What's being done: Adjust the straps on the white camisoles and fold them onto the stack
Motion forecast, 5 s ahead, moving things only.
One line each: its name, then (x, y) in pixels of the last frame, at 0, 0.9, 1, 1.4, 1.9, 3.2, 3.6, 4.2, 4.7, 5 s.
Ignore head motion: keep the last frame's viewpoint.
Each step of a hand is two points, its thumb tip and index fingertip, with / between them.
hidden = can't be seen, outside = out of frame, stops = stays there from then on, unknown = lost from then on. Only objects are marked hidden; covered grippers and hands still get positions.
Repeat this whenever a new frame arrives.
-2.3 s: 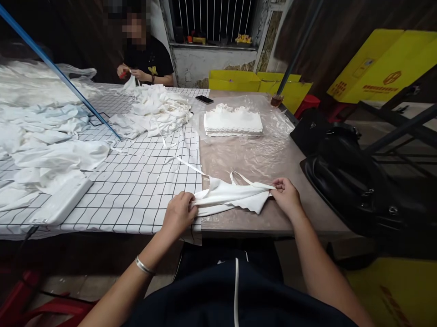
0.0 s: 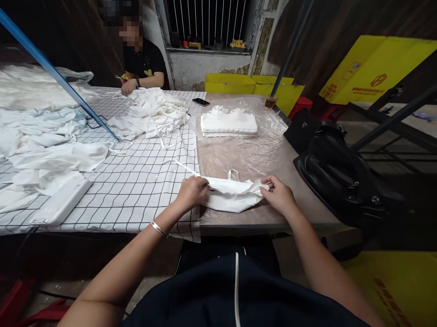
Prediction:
white camisole: (231, 195) (241, 142) (238, 145) (232, 166) (227, 163) (225, 173) (226, 171) (241, 106) (244, 174) (249, 178)
left hand: (209, 187)/(209, 191) (194, 139)/(194, 138) (190, 144)/(187, 142) (186, 169)/(182, 164) (198, 150)/(192, 147) (206, 157)/(199, 157) (202, 174)/(202, 168) (197, 81)/(197, 78) (205, 176)/(210, 176) (210, 167)/(215, 167)
right hand: (260, 189)/(262, 184) (293, 120)/(294, 117) (287, 128)/(294, 125) (278, 144)/(284, 141) (272, 149)/(279, 140) (242, 168)/(249, 162) (250, 169)/(255, 171) (289, 91)/(296, 94) (279, 180)/(284, 184) (219, 212)/(221, 195)

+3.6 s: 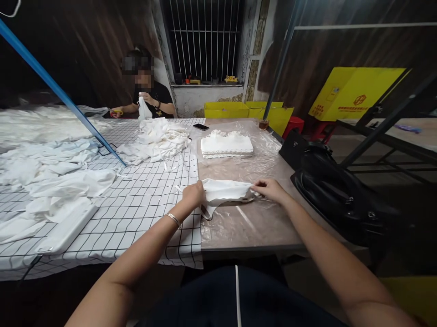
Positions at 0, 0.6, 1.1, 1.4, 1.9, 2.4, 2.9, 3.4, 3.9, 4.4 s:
white camisole: (226, 192) (235, 133) (243, 193) (248, 197) (249, 198) (243, 201) (238, 201) (238, 204) (242, 209) (237, 213)
left hand: (203, 195)/(202, 189) (196, 116)/(197, 114) (205, 197)/(210, 197) (210, 188)/(215, 188) (211, 190)/(214, 192) (205, 201)/(211, 199) (206, 208)/(209, 203) (206, 209)/(205, 202) (202, 222)/(205, 221) (239, 240)/(241, 219)
right hand: (248, 188)/(253, 190) (274, 120)/(281, 122) (278, 199)/(283, 202) (220, 235)/(222, 216) (194, 261)/(190, 242) unknown

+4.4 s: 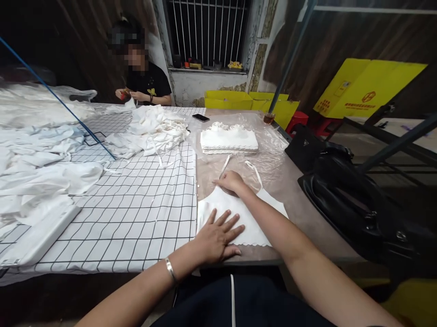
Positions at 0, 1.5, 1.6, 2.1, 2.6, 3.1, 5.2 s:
white camisole: (240, 218) (251, 213) (247, 213) (238, 219) (242, 220) (239, 223) (240, 218)
left hand: (242, 251)/(244, 225) (228, 190)/(234, 196) (224, 186)/(231, 191) (218, 178)/(224, 183) (225, 211)/(219, 206) (227, 212)/(222, 207) (233, 253)/(234, 227)
right hand: (216, 181)/(224, 182) (233, 221)/(230, 229) (237, 228)/(234, 235) (245, 229)/(240, 236) (235, 179)/(235, 181) (227, 198)/(229, 194) (210, 163)/(216, 172)

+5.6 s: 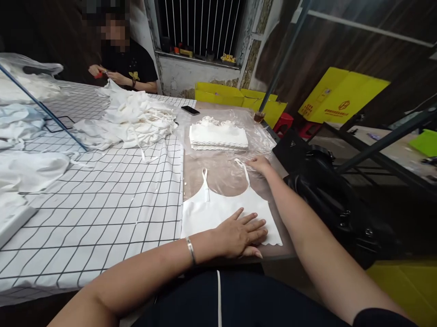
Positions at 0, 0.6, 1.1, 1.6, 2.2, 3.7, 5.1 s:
white camisole: (227, 211) (229, 212) (224, 216) (239, 225) (243, 220) (236, 226) (237, 225)
left hand: (262, 257)/(267, 232) (274, 252)/(272, 233) (268, 207)/(278, 211) (261, 187)/(271, 190) (241, 210)/(235, 203) (244, 209)/(240, 212) (242, 208)/(240, 212)
right hand: (243, 160)/(246, 159) (261, 131)/(257, 141) (291, 218)/(287, 217) (271, 251)/(260, 247) (262, 183)/(266, 183) (244, 204)/(244, 205) (247, 204)/(246, 205)

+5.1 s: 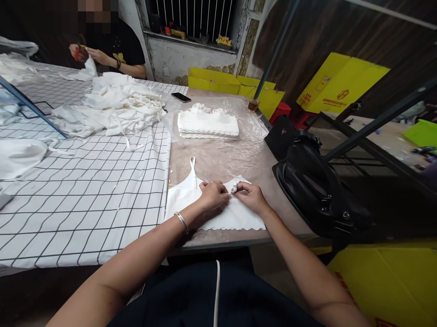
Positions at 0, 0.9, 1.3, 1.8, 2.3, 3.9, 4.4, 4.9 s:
white camisole: (222, 212) (224, 207) (214, 203) (223, 201) (217, 73) (208, 121) stops
white camisole: hidden hidden hidden hidden hidden (115, 126) (94, 102) (181, 208)
left hand: (229, 196)/(226, 199) (228, 198)/(226, 182) (171, 211)/(160, 217) (174, 192)/(161, 193) (178, 65)/(176, 56) (117, 108)/(115, 110) (93, 28)/(92, 38) (154, 144)/(154, 141)
right hand: (233, 191)/(232, 192) (234, 158)/(238, 153) (252, 205)/(264, 207) (269, 183)/(274, 184) unknown

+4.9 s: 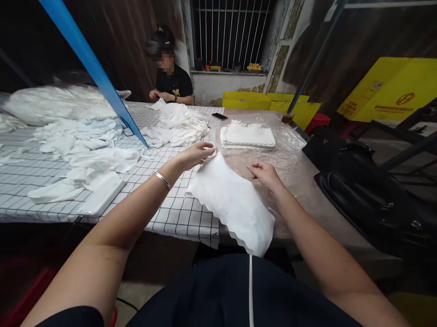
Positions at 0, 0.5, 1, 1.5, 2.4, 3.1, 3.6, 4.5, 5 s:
white camisole: (232, 202) (227, 215) (234, 184) (253, 151) (258, 206) (259, 207) (256, 209) (262, 210) (266, 211)
left hand: (216, 150)/(214, 149) (188, 202)/(185, 197) (232, 199)/(226, 202) (216, 131)/(213, 135) (227, 221)/(228, 221) (221, 221)/(228, 220) (263, 232)/(265, 213) (244, 184)/(250, 182) (248, 178)/(252, 171)
right hand: (244, 167)/(250, 170) (196, 208)/(194, 203) (240, 133)/(250, 133) (303, 125)/(308, 122) (302, 222)/(302, 226) (305, 218)/(310, 224) (229, 171)/(234, 168) (267, 191)/(263, 182) (256, 198)/(247, 203)

